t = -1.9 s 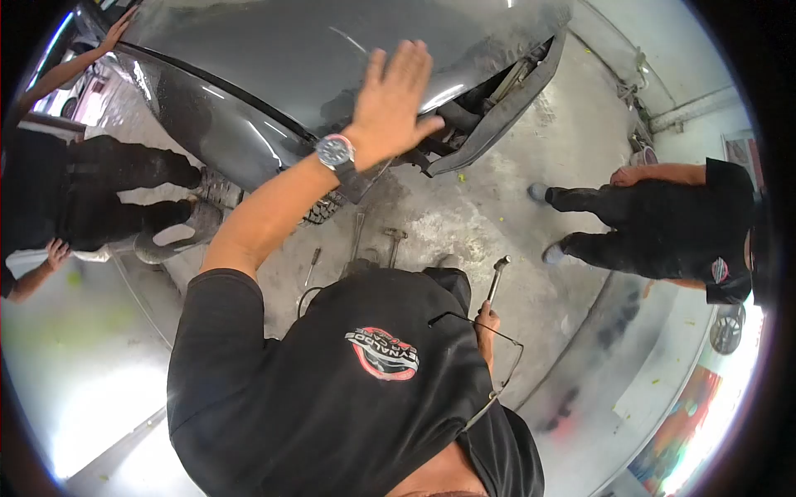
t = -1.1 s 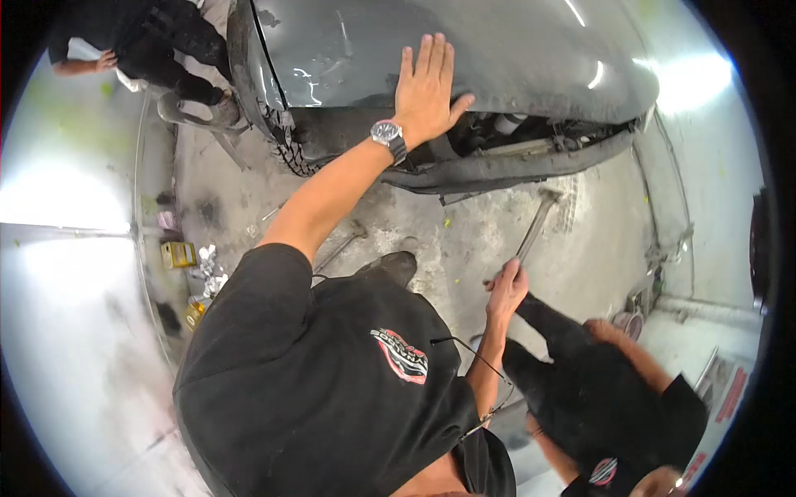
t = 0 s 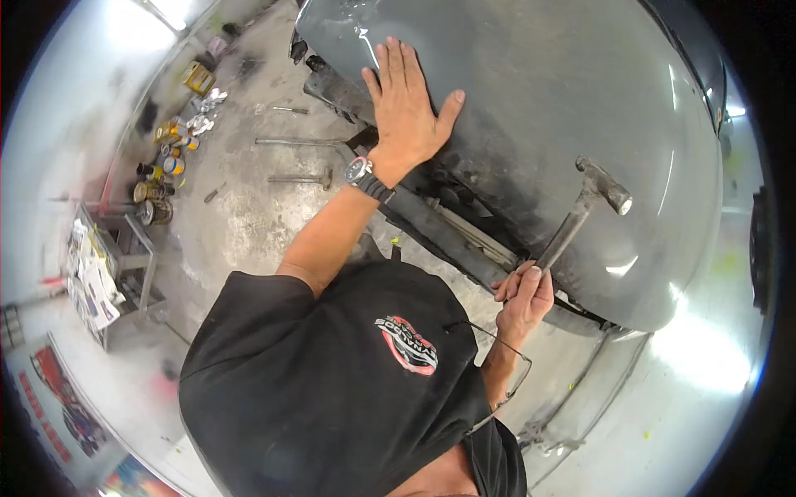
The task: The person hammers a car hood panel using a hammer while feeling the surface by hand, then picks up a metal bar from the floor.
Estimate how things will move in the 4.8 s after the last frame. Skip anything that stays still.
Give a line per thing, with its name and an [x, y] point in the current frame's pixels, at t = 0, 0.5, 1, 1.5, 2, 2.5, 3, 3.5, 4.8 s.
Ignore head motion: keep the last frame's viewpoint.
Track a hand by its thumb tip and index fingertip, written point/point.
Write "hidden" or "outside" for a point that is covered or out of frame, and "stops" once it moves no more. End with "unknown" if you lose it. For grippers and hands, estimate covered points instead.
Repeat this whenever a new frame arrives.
hammer with yellow label: [568, 226] [564, 249] [523, 256] [557, 237] [545, 189] [513, 98] [505, 40] [475, 31] [476, 76]
left hand: [462, 97]/[404, 46] [502, 176]/[456, 116] [457, 33]/[390, 2] [509, 122]/[456, 63] [422, 47]/[370, 7] [466, 148]/[439, 76] [451, 116]/[415, 53] unknown
right hand: [537, 266]/[519, 271] [547, 289]/[534, 292] [523, 296]/[514, 302] [554, 282]/[536, 287] [540, 243]/[527, 245] [526, 166]/[521, 177] [527, 93]/[541, 103] [502, 75]/[522, 80] [506, 121]/[531, 128]

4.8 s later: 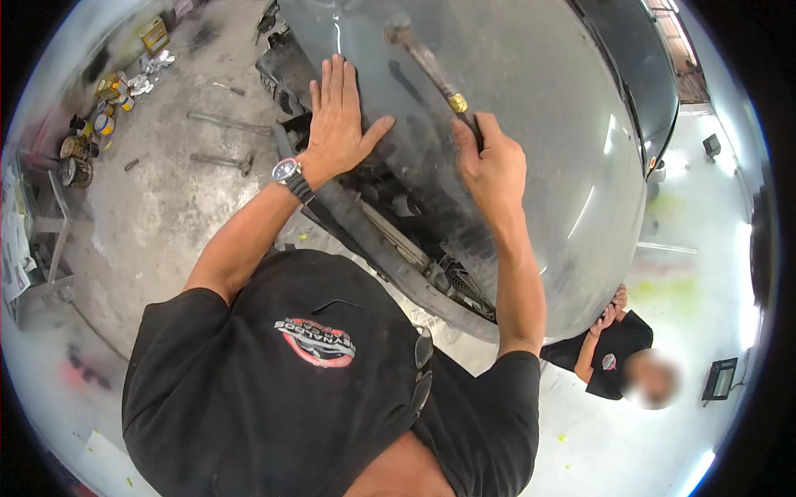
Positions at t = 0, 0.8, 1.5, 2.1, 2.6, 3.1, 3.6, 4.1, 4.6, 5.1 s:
hammer with yellow label: [438, 80] [448, 96] [505, 64] [448, 49] [437, 11] [431, 22] [446, 34] [442, 52] [430, 70] [461, 67]
left hand: [391, 119]/[346, 62] [391, 118]/[349, 62] [437, 147]/[404, 87] [445, 121]/[393, 76] stops
right hand: [454, 123]/[475, 134] [463, 139]/[478, 145] [512, 93]/[517, 115] [482, 75]/[484, 65] [469, 46]/[475, 42] [463, 53]/[471, 47] [472, 73]/[480, 69] [476, 86]/[484, 79] [468, 104]/[477, 93] [492, 109]/[496, 100]

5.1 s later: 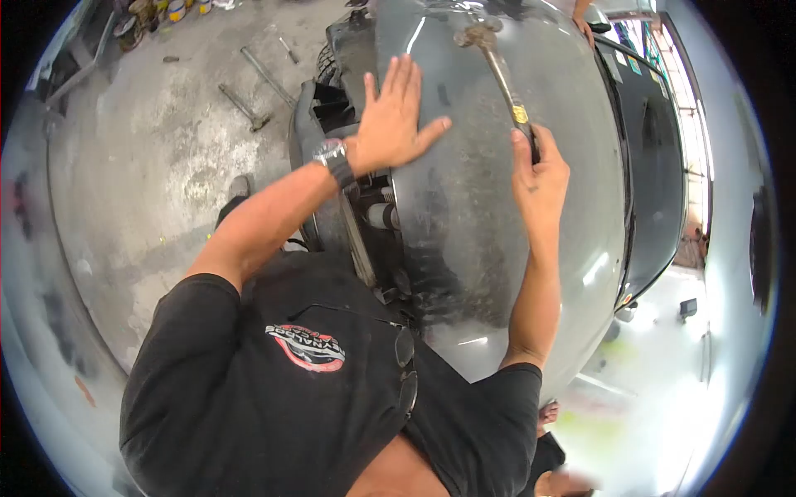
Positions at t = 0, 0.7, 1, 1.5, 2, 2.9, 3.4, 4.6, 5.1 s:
hammer with yellow label: [505, 84] [574, 169] [567, 159] [510, 55] [507, 64] [574, 109] [552, 73] [509, 24] [522, 38]
left hand: [444, 124]/[412, 65] [492, 83]/[502, 40] [455, 86]/[464, 38] [433, 114]/[430, 55] [432, 115]/[432, 56] [484, 78]/[496, 37] [480, 46]/[489, 13] [450, 48]/[461, 9] [450, 51]/[458, 10]
right hand: [516, 131]/[522, 130] [568, 212]/[560, 213] [566, 202]/[566, 199] [525, 92]/[531, 85] [521, 101]/[527, 97] [573, 145]/[571, 148] [554, 103]/[557, 108] [513, 49]/[522, 55] [526, 68]/[530, 76]

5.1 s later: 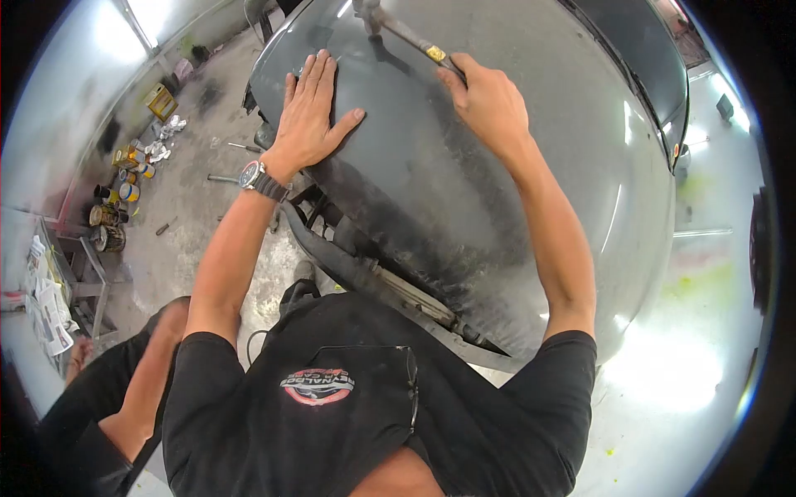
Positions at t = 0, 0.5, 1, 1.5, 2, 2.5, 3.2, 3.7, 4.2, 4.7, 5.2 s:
hammer with yellow label: [410, 37] [409, 43] [390, 32] [423, 46] [429, 57] [445, 91] [413, 82] [389, 66] [333, 54] [351, 51] [360, 56]
left hand: [361, 114]/[329, 61] [361, 112]/[330, 59] [359, 111]/[328, 59] [362, 94]/[323, 44] [368, 92]/[328, 40] [389, 164]/[338, 114] [379, 158]/[318, 122] [309, 82]/[262, 71] [310, 104]/[264, 80] [252, 81]/[269, 78] [259, 83]/[275, 74]
right hand: [441, 72]/[452, 69] [439, 76]/[451, 70] [420, 60]/[431, 55] [456, 82]/[465, 76] [458, 105]/[467, 103] [476, 130]/[485, 125] [449, 116]/[465, 117] [421, 100]/[437, 99] [361, 77]/[378, 74] [376, 82]/[394, 81] [381, 90]/[400, 92]

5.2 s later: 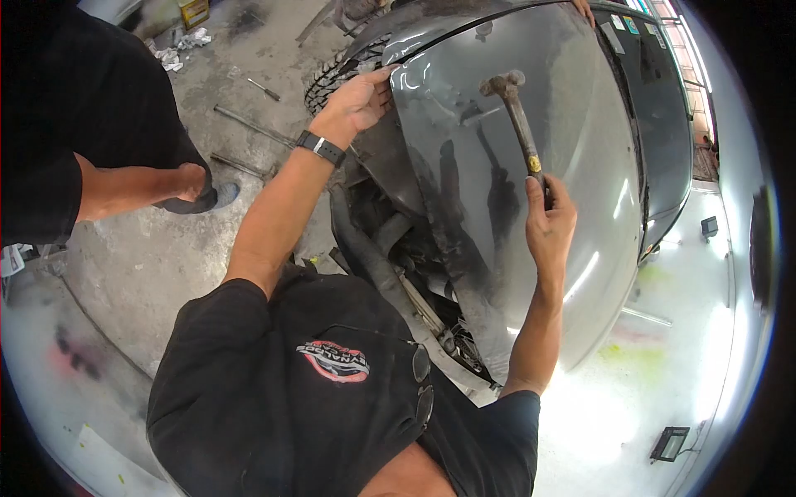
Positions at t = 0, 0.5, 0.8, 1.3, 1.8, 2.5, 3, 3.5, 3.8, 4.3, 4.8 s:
hammer with yellow label: [522, 130] [559, 229] [522, 324] [446, 376] [412, 362] [505, 131] [488, 128] [482, 125] [491, 128] [451, 255] [435, 302]
left hand: [389, 67]/[404, 65] [372, 68]/[382, 66] [451, 125]/[437, 65] [470, 188]/[501, 135] [447, 162]/[494, 120] [416, 118]/[451, 72] [417, 118]/[451, 73] unknown
right hand: [531, 177]/[534, 179] [540, 271]/[528, 269] [493, 354]/[482, 344] [412, 397]/[402, 385] [377, 386]/[367, 374] [468, 164]/[476, 176] [460, 165]/[471, 182] [450, 161]/[462, 174] [455, 160]/[467, 175] [406, 267]/[394, 275] [394, 308]/[380, 292]

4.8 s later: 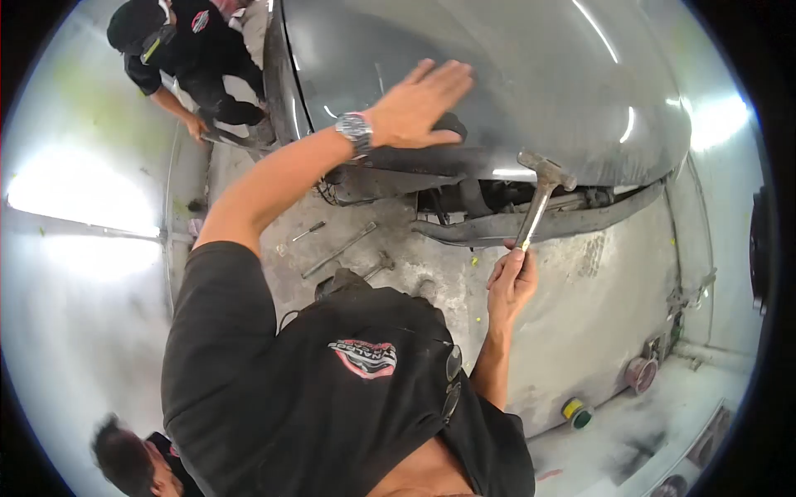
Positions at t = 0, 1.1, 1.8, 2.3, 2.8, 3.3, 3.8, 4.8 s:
hammer with yellow label: [535, 211] [409, 286] [349, 257] [315, 197] [357, 191] [337, 212] [361, 200] [341, 194]
left hand: [458, 136]/[468, 78] [413, 172]/[456, 132] [321, 150]/[359, 122] [315, 84]/[342, 31] [309, 94]/[343, 31] unknown
right hand: [518, 249]/[503, 250] [374, 295]/[366, 295] [314, 260]/[311, 257] [287, 207]/[288, 212] [330, 205]/[320, 215] [313, 209]/[311, 214] [333, 205]/[329, 215] [320, 199]/[321, 209]

